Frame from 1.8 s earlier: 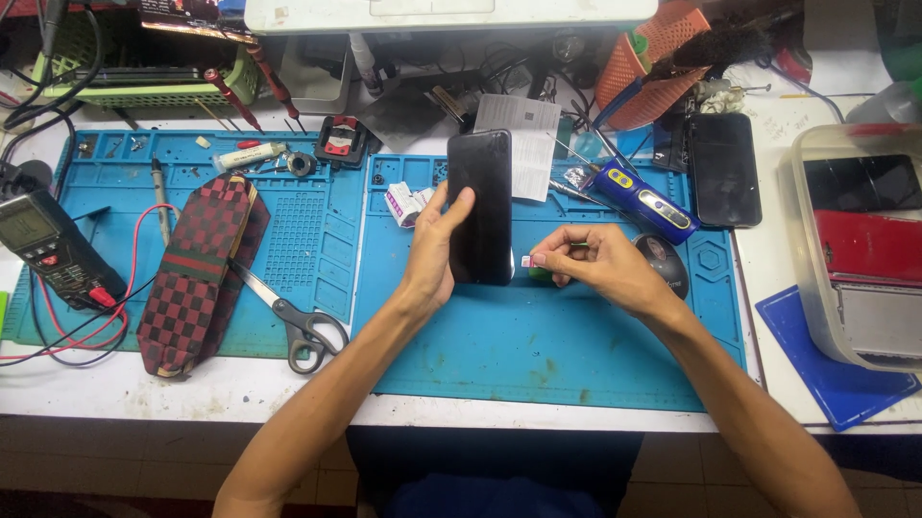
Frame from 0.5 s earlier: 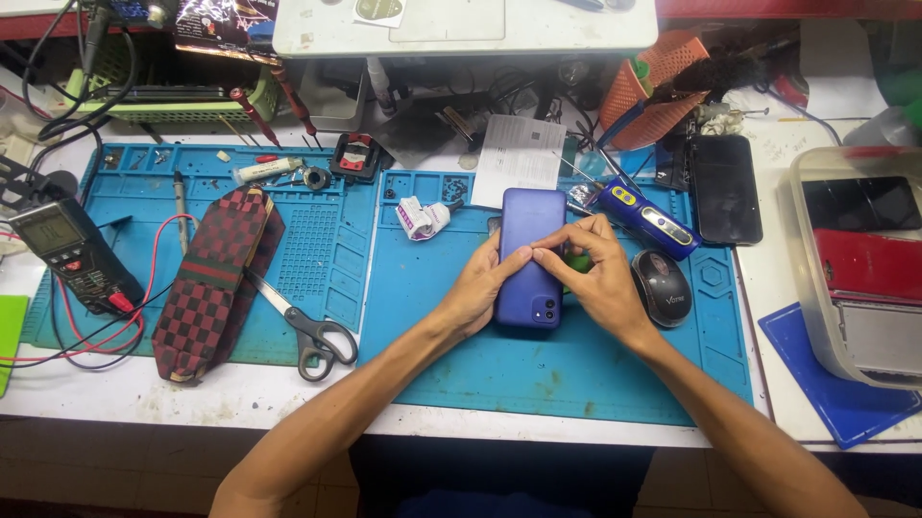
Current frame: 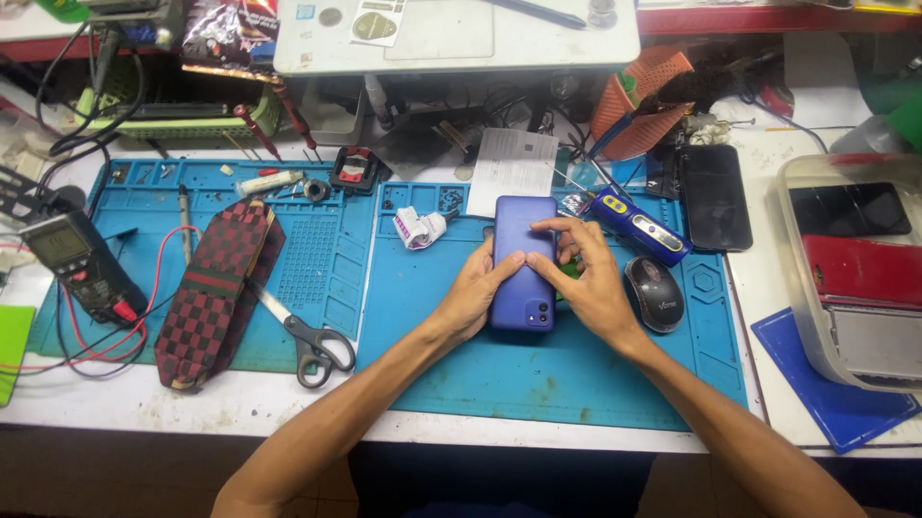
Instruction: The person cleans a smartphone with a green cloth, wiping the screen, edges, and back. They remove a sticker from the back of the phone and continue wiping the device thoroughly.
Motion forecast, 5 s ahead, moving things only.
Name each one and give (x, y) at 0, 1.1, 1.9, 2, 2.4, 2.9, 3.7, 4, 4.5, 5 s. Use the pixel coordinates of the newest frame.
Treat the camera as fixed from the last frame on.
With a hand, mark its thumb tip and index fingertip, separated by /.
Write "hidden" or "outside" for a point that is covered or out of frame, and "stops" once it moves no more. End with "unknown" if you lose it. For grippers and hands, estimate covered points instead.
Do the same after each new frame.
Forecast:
blue smartphone: (523, 263) (527, 260) (149, 364) (59, 401) outside outside outside outside outside outside
SIM tray with SIM card: (526, 258) (532, 252) (154, 358) (64, 393) outside outside outside outside outside outside
lime green tape dispenser: (13, 350) (13, 350) (13, 350) (13, 350) (13, 350) (4, 331) (17, 330) (7, 336) outside outside
left hand: (529, 251)/(533, 230) (534, 244)/(538, 230) (149, 346)/(153, 333) (57, 383)/(65, 369) outside outside outside outside outside outside
right hand: (529, 258)/(536, 227) (538, 257)/(536, 236) (150, 364)/(136, 345) (62, 393)/(41, 378) outside outside outside outside outside outside

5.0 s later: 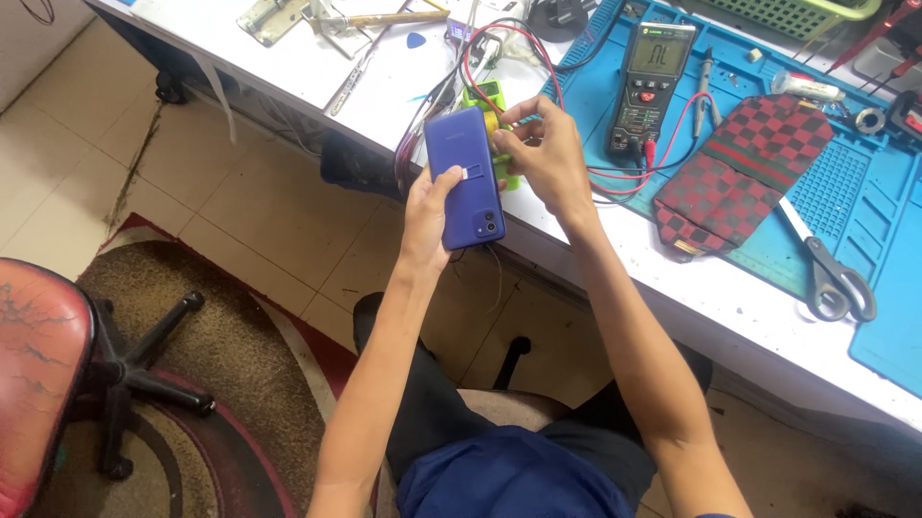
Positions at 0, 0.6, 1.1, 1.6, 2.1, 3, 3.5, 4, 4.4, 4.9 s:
blue smartphone: (464, 177) (463, 173) (459, 174) (513, 190) (836, 243) outside outside outside outside outside
SIM tray with SIM card: (470, 171) (467, 167) (465, 171) (520, 188) (846, 239) outside outside outside stops
piece of clear tape: hidden (509, 179) (503, 177) (605, 207) (918, 284) outside outside outside outside outside
left hand: (462, 164)/(470, 147) (464, 159)/(462, 160) (470, 156)/(466, 151) (517, 180)/(515, 163) (848, 232)/(837, 207) outside outside outside outside outside
right hand: (496, 133)/(504, 124) (507, 174)/(524, 165) (496, 172)/(509, 171) (602, 205)/(605, 199) outside/(921, 263) outside outside outside outside outside

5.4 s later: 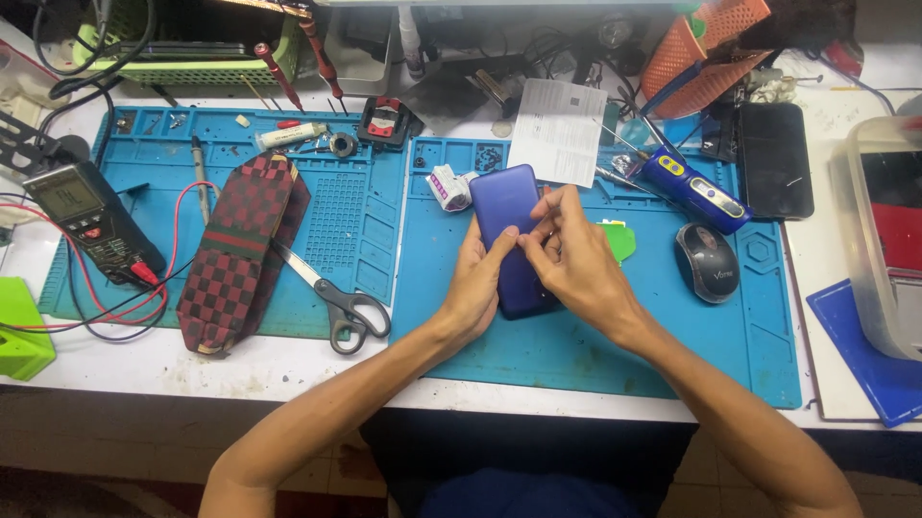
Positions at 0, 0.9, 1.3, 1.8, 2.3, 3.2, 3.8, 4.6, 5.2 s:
blue smartphone: (514, 240) (529, 220) (520, 203) (507, 200) (501, 208) (483, 207) (482, 205) (488, 207) (489, 210)
SIM tray with SIM card: (520, 237) (534, 224) (531, 204) hidden hidden hidden hidden hidden hidden
flat green pry card: (615, 242) (615, 242) (615, 242) (609, 245) (603, 249) (566, 250) (565, 254) (558, 256) (564, 253)
piece of clear tape: (521, 240) (534, 224) (527, 199) hidden hidden hidden hidden hidden hidden
left hand: (515, 227)/(508, 195) (531, 199)/(523, 175) (483, 169)/(534, 160) (515, 187)/(494, 141) (519, 203)/(486, 166) (526, 194)/(456, 171) (529, 191)/(455, 168) (526, 190)/(451, 170) (492, 178)/(449, 175)
right hand: (526, 243)/(534, 217) (519, 237)/(534, 204) (535, 239)/(557, 173) (543, 234)/(545, 188) (598, 274)/(602, 232) (539, 260)/(541, 240) (541, 253)/(538, 254) stops

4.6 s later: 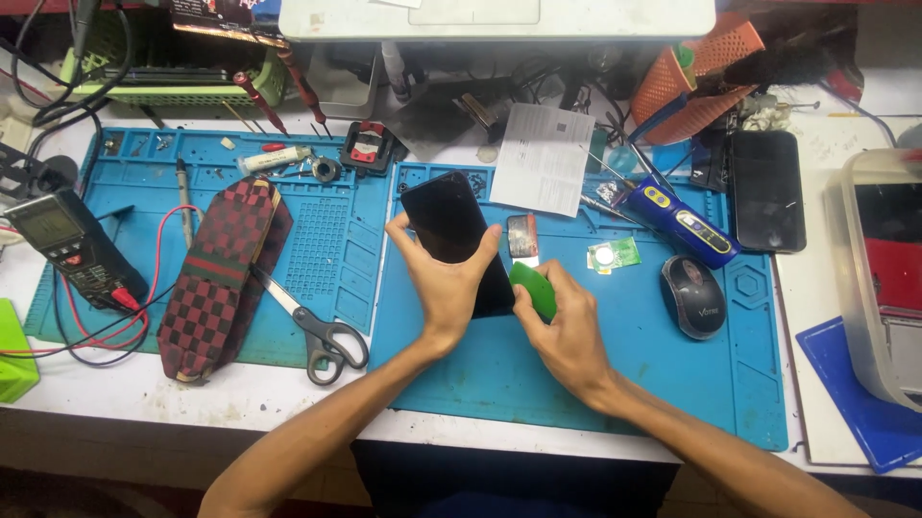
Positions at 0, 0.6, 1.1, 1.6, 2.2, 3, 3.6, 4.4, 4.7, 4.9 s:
left hand: (498, 228)/(422, 206) (463, 216)/(421, 211) (464, 217)/(430, 206) (457, 218)/(425, 208) (459, 216)/(430, 210) (450, 215)/(425, 205) stops

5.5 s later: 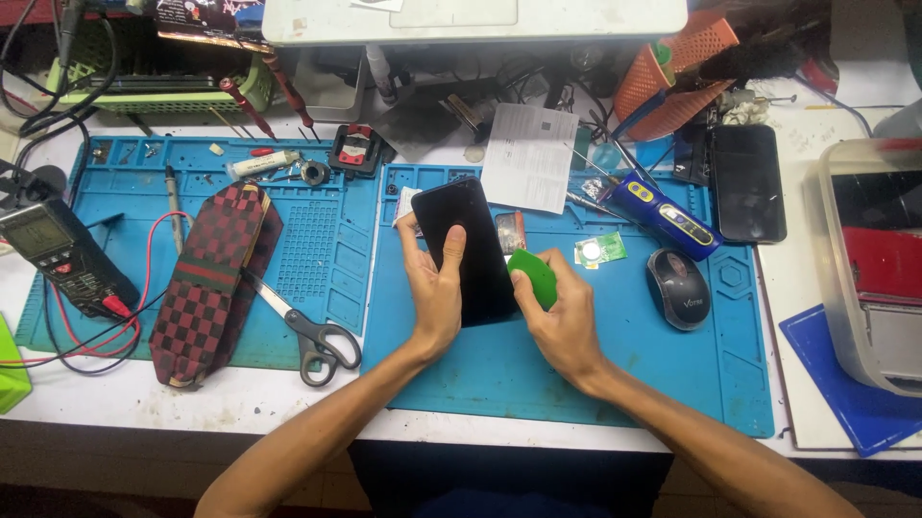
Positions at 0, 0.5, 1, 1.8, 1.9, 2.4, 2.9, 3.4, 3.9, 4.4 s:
blue smartphone: (467, 252) (468, 252) (495, 268) (501, 287) (504, 287) (503, 298) (498, 307) stops
flat green pry card: (533, 278) (537, 274) (555, 248) (561, 246) (564, 245) (564, 237) (574, 240) (574, 240) (566, 238) (566, 249)
left hand: (455, 220)/(438, 209) (458, 231)/(428, 205) (501, 239)/(487, 198) (535, 255)/(537, 241) (531, 258)/(535, 247) (540, 265)/(542, 264) (539, 280)/(539, 281) (539, 287)/(533, 288) (533, 254)/(537, 256) (546, 278)/(541, 269)
right hand: (517, 272)/(517, 281) (522, 266)/(522, 277) (536, 240)/(537, 248) (542, 239)/(538, 251) (541, 240)/(538, 251) (546, 231)/(545, 236) (552, 235)/(550, 235) (550, 242)/(547, 240) (549, 233)/(546, 227) (549, 243)/(544, 246)

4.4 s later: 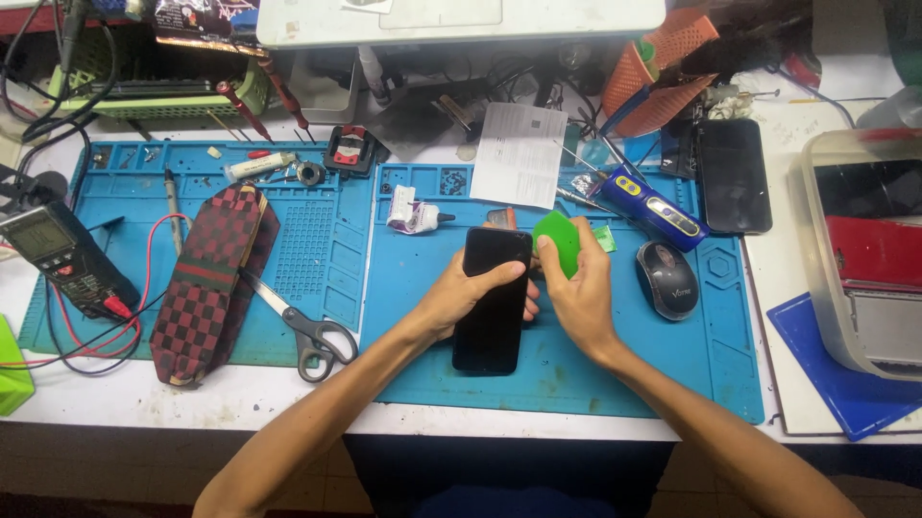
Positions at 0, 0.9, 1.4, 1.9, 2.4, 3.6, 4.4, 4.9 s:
blue smartphone: (491, 301) (484, 310) (485, 301) (479, 312) (466, 269) (478, 287) stops
left hand: (537, 270)/(533, 262) (528, 286)/(529, 279) (525, 278)/(530, 277) (531, 303)/(485, 251) (523, 286)/(489, 217) (533, 309)/(508, 237) (536, 314)/(504, 246) (535, 313)/(503, 245)

